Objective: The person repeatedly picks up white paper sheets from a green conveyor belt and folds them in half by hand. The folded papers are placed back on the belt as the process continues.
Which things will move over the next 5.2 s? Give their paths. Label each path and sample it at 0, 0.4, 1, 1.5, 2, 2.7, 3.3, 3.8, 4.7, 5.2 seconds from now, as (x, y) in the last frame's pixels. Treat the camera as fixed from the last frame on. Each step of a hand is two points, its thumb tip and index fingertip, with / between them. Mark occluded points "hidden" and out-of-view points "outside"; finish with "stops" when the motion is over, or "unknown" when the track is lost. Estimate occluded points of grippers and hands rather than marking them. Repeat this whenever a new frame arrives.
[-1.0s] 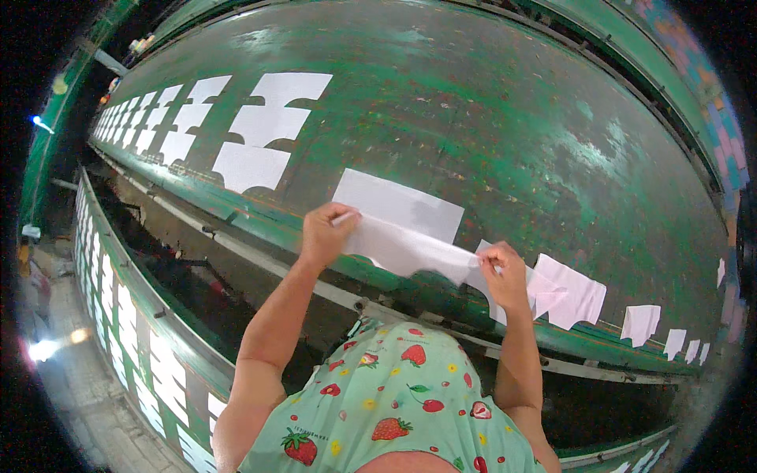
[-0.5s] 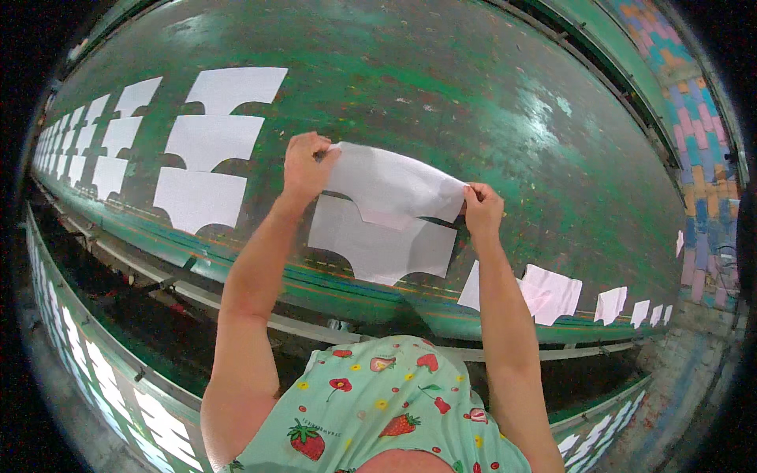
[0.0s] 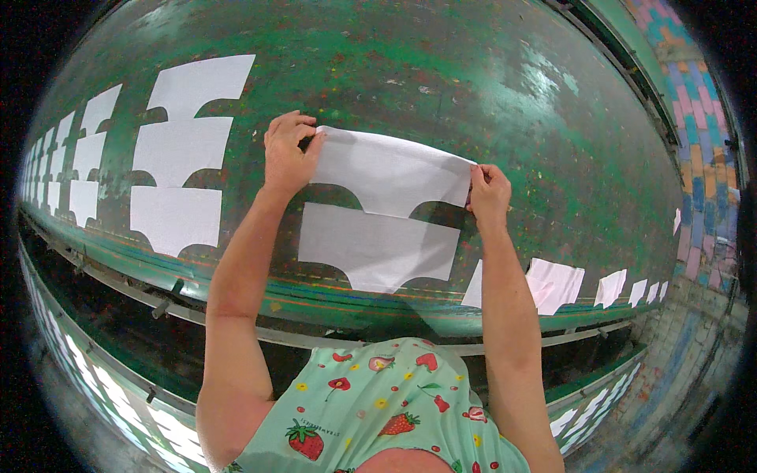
white cut-out sheet: (474, 287) (474, 287) (487, 277) (486, 281) (457, 310) (400, 160) (408, 105) (419, 100) stops
left hand: (320, 136)/(314, 131) (406, 183)/(387, 132) (477, 262)/(486, 216) (502, 319)/(515, 291) (457, 294)/(455, 278) (328, 125)/(323, 125) (336, 69)/(331, 65) (385, 90)/(362, 54) (511, 271)/(527, 243) (514, 249)/(519, 218)
right hand: (473, 165)/(471, 171) (477, 192)/(475, 185) (536, 293)/(543, 289) (520, 298)/(521, 295) (486, 319)/(484, 306) (475, 171)/(475, 163) (480, 119)/(479, 125) (483, 119)/(482, 123) (514, 293)/(522, 288) (557, 273)/(566, 263)

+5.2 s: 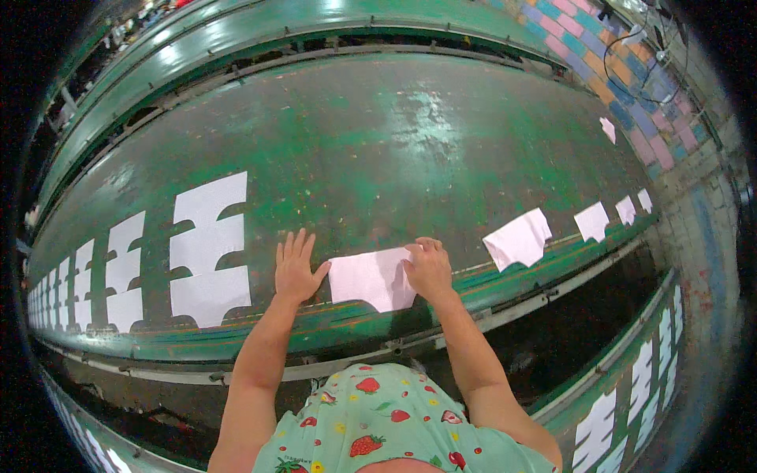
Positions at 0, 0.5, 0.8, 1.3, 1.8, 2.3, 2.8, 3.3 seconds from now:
pale pink sheet stack: (374, 278) (375, 279) (375, 280) (413, 289) (529, 255) (523, 240) (524, 239) (547, 238)
left hand: (327, 264)/(311, 236) (325, 260)/(309, 238) (329, 260)/(311, 236) (371, 274)/(375, 263) (475, 253)/(472, 245) (497, 268)/(495, 247) (500, 272)/(497, 249) (507, 249)/(506, 230)
right hand: (405, 263)/(409, 248) (411, 259)/(415, 252) (418, 260)/(420, 254) (432, 280)/(433, 272) (539, 241)/(537, 233) (523, 219)/(525, 217) (530, 217)/(531, 215) (543, 248)/(548, 245)

